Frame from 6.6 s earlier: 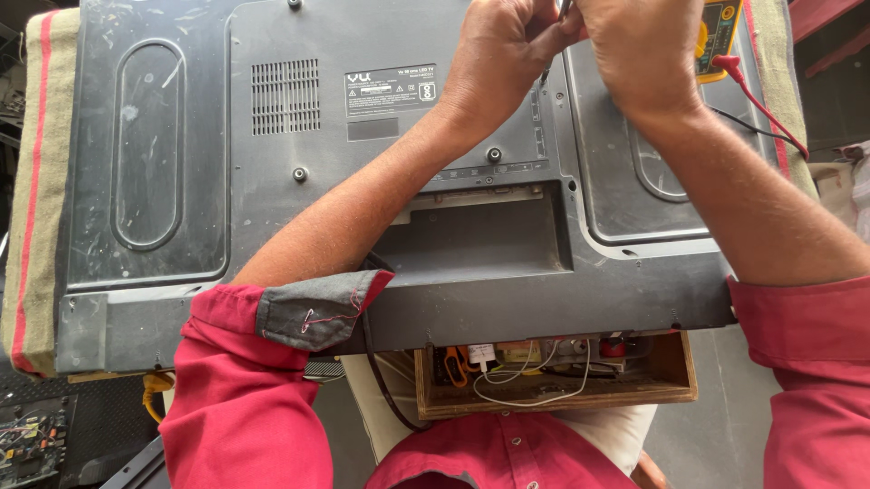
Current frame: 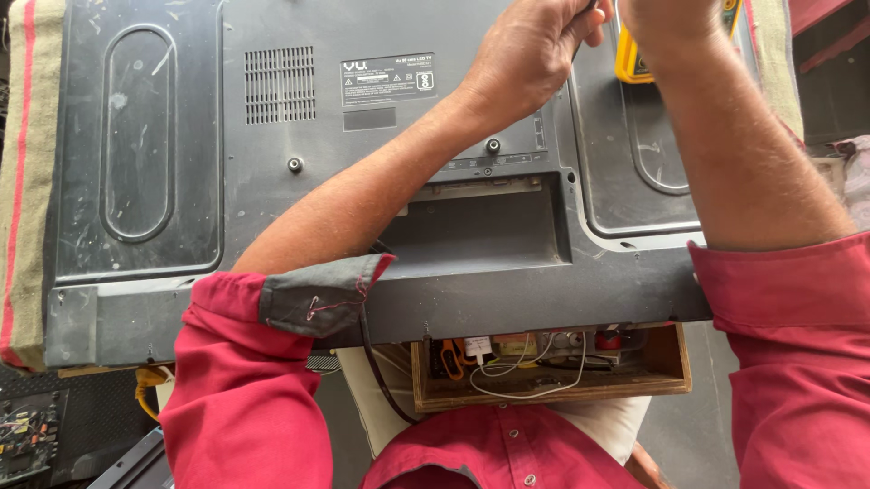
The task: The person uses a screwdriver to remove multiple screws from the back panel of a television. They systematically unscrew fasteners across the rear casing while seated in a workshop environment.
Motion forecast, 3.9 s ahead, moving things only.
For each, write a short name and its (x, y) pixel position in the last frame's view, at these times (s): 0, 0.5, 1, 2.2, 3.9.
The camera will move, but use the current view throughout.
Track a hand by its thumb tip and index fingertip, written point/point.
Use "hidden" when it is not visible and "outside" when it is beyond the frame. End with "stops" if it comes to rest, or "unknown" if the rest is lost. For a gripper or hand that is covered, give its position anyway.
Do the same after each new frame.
orange-handled screwdriver: (589, 11) (595, 13) (583, 19) (581, 18) (630, 35)
left hand: (596, 17)/(595, 25) (598, 28)/(594, 35) (586, 28)/(583, 30) (600, 30)/(586, 36) (547, 62)/(555, 64)

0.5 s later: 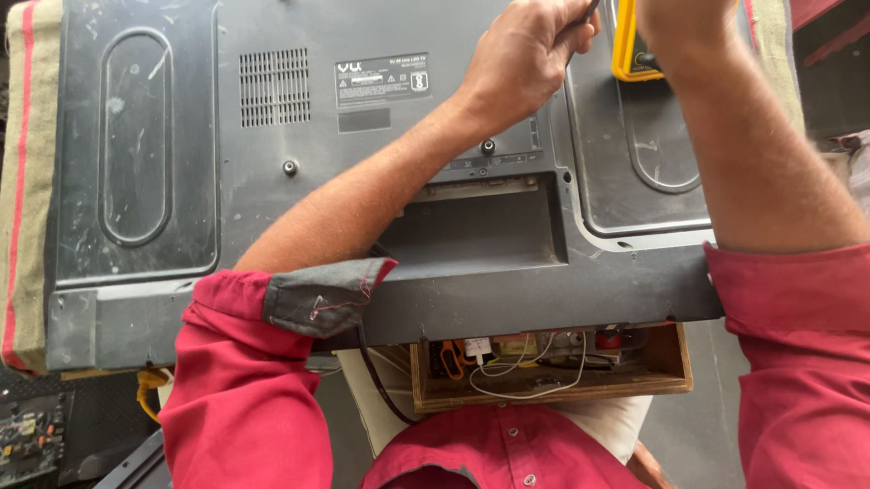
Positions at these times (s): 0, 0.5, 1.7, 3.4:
orange-handled screwdriver: (591, 11) (580, 16) (577, 15) (627, 33)
left hand: (595, 25)/(591, 32) (583, 25)/(580, 28) (597, 28)/(583, 34) (544, 60)/(552, 63)

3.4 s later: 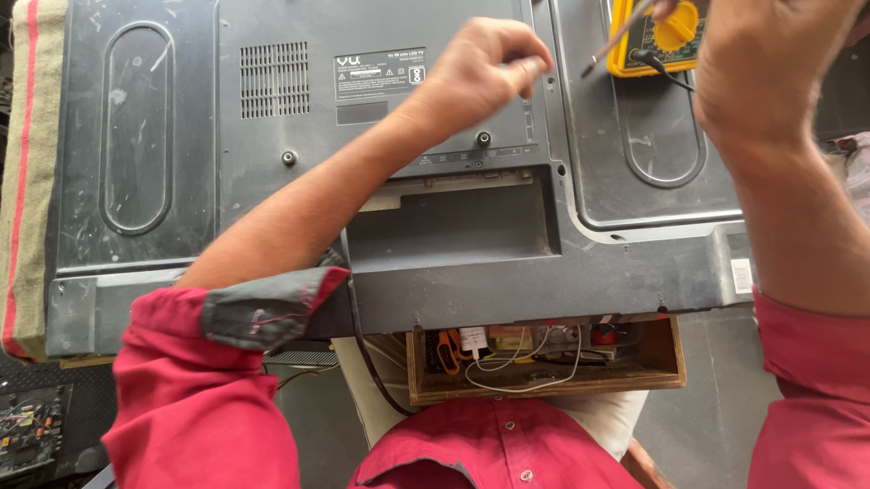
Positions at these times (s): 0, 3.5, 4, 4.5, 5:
orange-handled screwdriver: (623, 30) (533, 56) (527, 49) (506, 48) (553, 44)
wooden tool drawer: (546, 360) (546, 360) (562, 352) hidden hidden
left hand: (542, 57)/(550, 60) (541, 99)/(508, 124) (547, 110)/(501, 120) (527, 93)/(510, 98) (560, 116)/(513, 115)

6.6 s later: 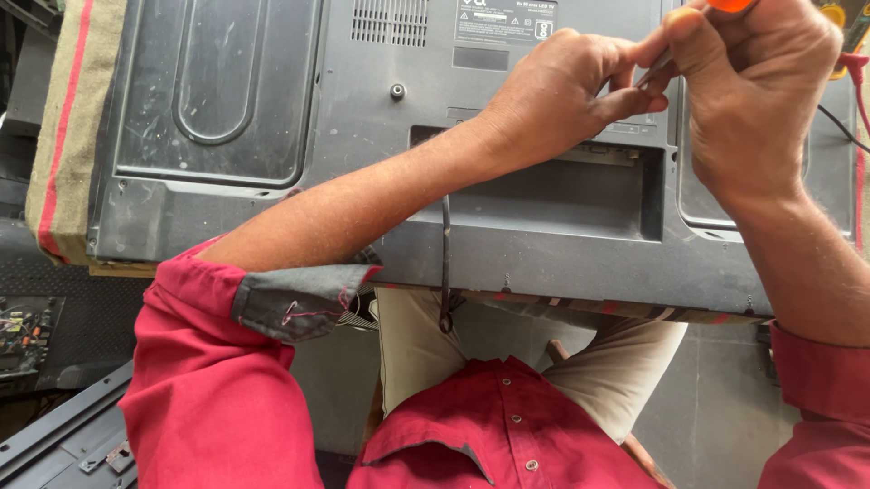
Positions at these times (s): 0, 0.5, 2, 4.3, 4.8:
orange-handled screwdriver: (689, 37) (677, 46) (631, 64) (603, 66) (600, 58)
left hand: (653, 104)/(627, 93) (589, 137)/(593, 121) (569, 127)/(571, 112) (580, 128)/(552, 139) (568, 137)/(562, 126)
right hand: (686, 17)/(674, 35) (700, 24)/(680, 36) (657, 58)/outside unknown

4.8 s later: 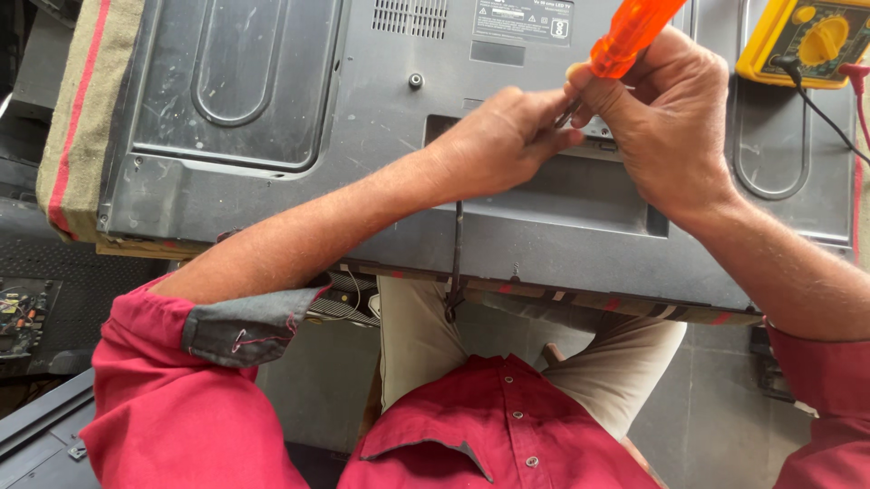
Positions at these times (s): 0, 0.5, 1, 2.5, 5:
orange-handled screwdriver: (612, 60) (626, 66) (613, 60) (532, 4) outside
left hand: (577, 137)/(571, 126) (579, 133)/(586, 124) (576, 133)/(573, 127) (522, 72)/(494, 94) (536, 55)/(517, 71)
right hand: (572, 75)/(587, 75) (588, 87)/(576, 83) (586, 87)/(581, 75) outside unknown

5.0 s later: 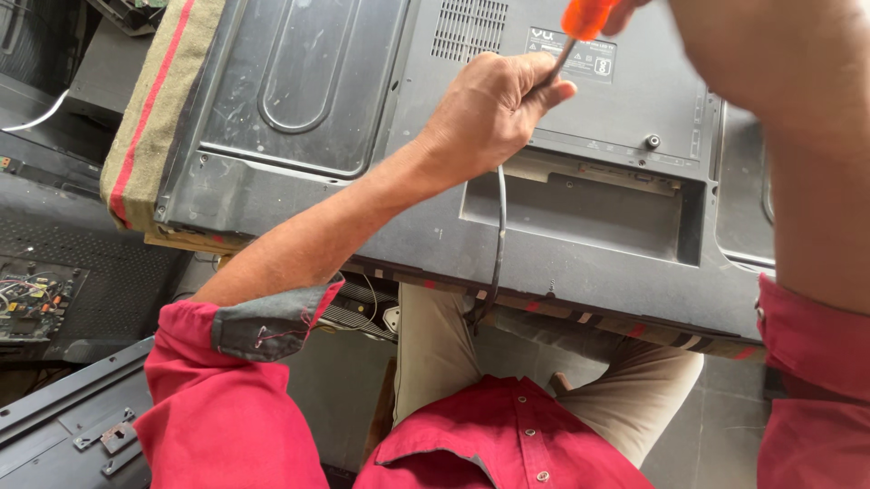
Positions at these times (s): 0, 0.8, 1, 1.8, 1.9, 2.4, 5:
orange-handled screwdriver: (575, 37) (574, 33) (581, 34) (597, 30) (599, 36) (606, 27) outside
left hand: (577, 89)/(556, 102) (566, 95)/(557, 96) (571, 96)/(542, 105) (546, 138)/(543, 124) (543, 141)/(539, 129) (544, 137)/(532, 139) (451, 59)/(422, 81)

